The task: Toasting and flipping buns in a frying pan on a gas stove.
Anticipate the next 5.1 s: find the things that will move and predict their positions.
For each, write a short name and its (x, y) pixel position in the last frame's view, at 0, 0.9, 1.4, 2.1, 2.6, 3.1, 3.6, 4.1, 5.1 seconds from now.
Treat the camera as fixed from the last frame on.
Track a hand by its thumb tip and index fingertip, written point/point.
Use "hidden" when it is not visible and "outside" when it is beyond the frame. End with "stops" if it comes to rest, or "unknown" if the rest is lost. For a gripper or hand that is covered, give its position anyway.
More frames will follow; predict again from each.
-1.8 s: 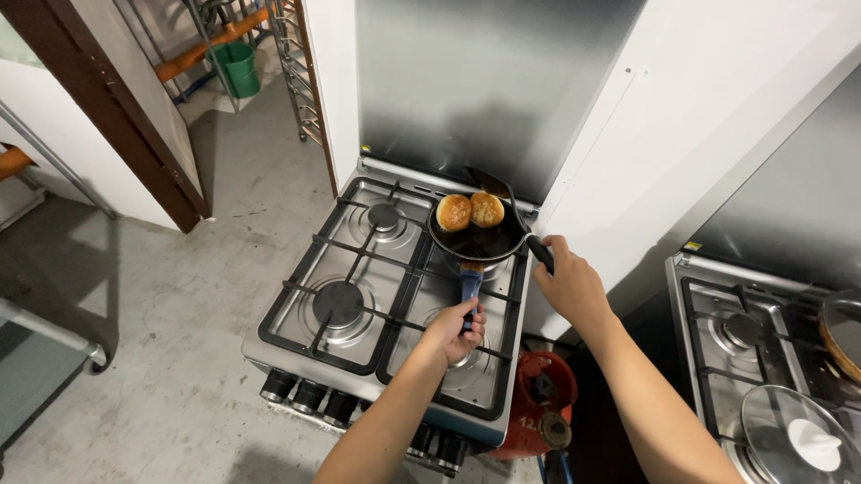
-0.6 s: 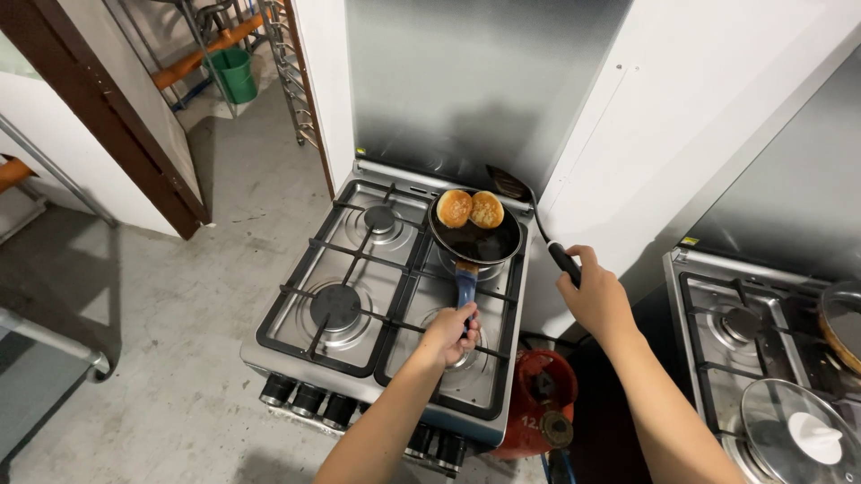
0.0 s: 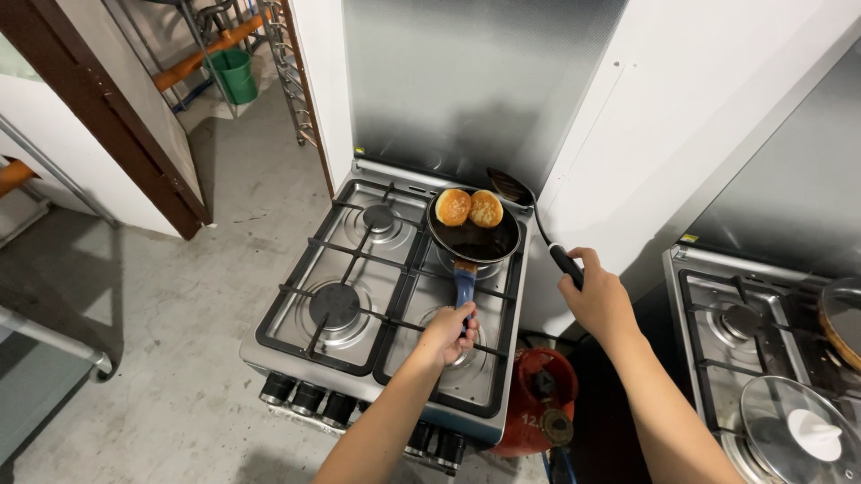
black slotted spatula: (542, 230) (537, 237) (549, 235) (548, 248) (518, 249) (516, 271) (522, 262) (519, 269) (514, 256)
golden toasted bun: (452, 206) (452, 207) (455, 211) (454, 212) (454, 212) (442, 210) (446, 210) (446, 210) (432, 214)
browned toasted bun: (486, 208) (489, 216) (494, 216) (478, 246) (452, 242) (452, 242) (452, 242) (461, 236) (439, 252)
left hand: (472, 304)/(472, 315) (467, 305)/(468, 315) (463, 307)/(466, 316) (430, 317)/(423, 315) (423, 323)/(418, 318) (422, 324)/(418, 320) stops
right hand: (565, 279)/(575, 256) (562, 280)/(569, 255) (574, 278)/(581, 254) (592, 281)/(590, 260) (570, 289)/(567, 261) (559, 327)/(566, 303) (552, 308)/(561, 286) (543, 318)/(554, 298) (554, 301)/(555, 274)

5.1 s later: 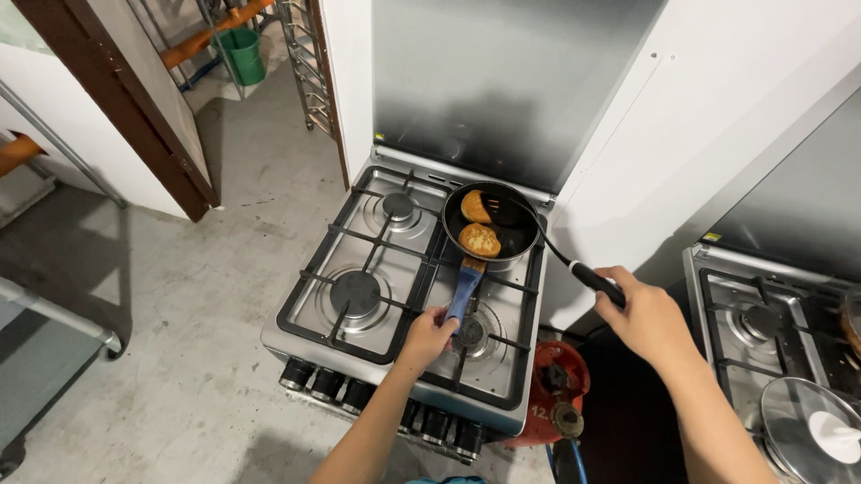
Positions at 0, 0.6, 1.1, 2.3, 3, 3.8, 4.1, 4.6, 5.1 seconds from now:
black slotted spatula: (557, 251) (529, 259) (529, 270) (571, 247) (527, 235) (549, 243) (550, 244) (540, 231) (540, 244)
right hand: (599, 299)/(599, 271) (568, 309)/(570, 284) (571, 315)/(571, 290) (613, 287)/(615, 272) (551, 280)/(554, 262) (580, 280)/(582, 268) (599, 254)/(592, 253) (581, 230)/(568, 233) (584, 248)/(568, 249)

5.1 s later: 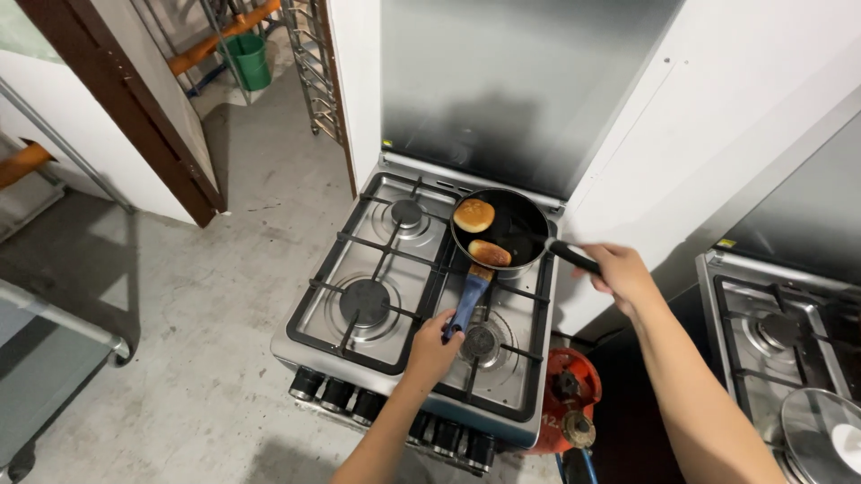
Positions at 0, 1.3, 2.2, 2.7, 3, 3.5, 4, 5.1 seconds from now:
black slotted spatula: (546, 243) (505, 302) outside outside (532, 323) (591, 242) (568, 259) (569, 234)
golden toasted bun: (474, 215) (403, 370) outside outside stops
browned toasted bun: (490, 253) (490, 253) (490, 253) (490, 253) (490, 253) (490, 253) (480, 257) (490, 213)
left hand: (461, 334)/(453, 310) outside outside outside outside outside (463, 429)/(450, 412) (437, 436)/(425, 419)
right hand: (591, 247)/(575, 249) (581, 293)/(580, 311) outside outside (613, 347)/(598, 334) (636, 257)/(632, 235) (616, 268)/(606, 252) (629, 249)/(617, 245)

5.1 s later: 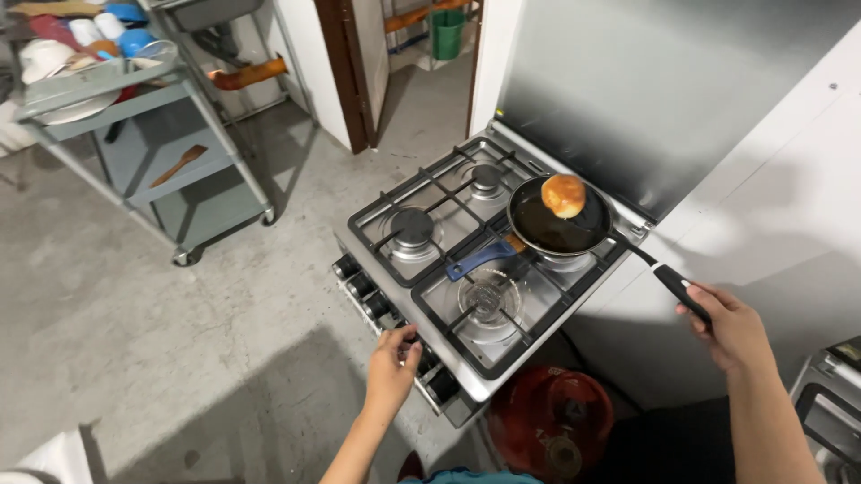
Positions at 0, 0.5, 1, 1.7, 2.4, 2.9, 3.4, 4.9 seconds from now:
black slotted spatula: (635, 250) (612, 265) (419, 369) outside outside outside outside outside
browned toasted bun: (562, 196) (511, 218) (286, 399) outside outside stops
left hand: (417, 345)/(415, 328) outside/(343, 466) outside outside outside outside outside outside
right hand: (693, 289)/(685, 284) (681, 306)/(669, 293) (506, 374)/(487, 361) outside outside outside outside outside

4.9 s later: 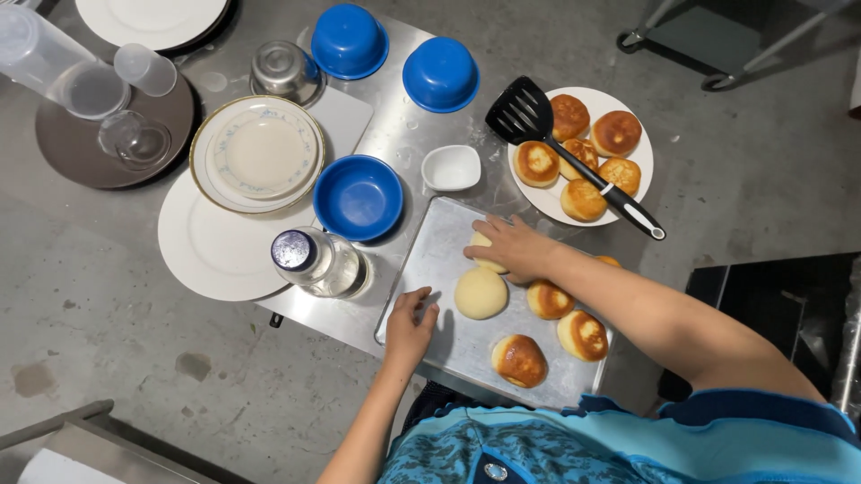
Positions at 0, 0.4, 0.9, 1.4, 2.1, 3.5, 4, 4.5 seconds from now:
pale raw dough bun: (487, 250) (485, 251) (488, 253) (494, 254) (775, 313) outside outside outside
left hand: (436, 307)/(432, 289) (431, 311)/(427, 293) (428, 310)/(426, 294) (441, 303)/(441, 286) (527, 339)/(544, 317) outside (820, 256)/(797, 264) (743, 275)/(734, 275)
right hand: (510, 275)/(465, 252) (506, 279)/(465, 253) (503, 278)/(471, 255) (509, 277)/(478, 254) (781, 329)/(780, 264) outside outside outside

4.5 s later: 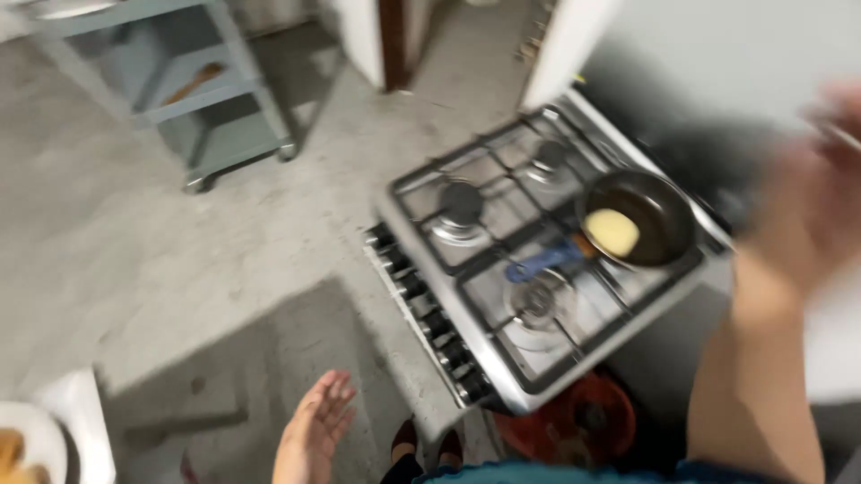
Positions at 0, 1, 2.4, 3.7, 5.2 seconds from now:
pale raw dough bun: outside outside outside outside (635, 203)
left hand: (312, 393)/(332, 374) outside outside outside (319, 400)/(341, 388)
right hand: (727, 157)/(754, 138) outside outside outside (631, 217)/(639, 183)

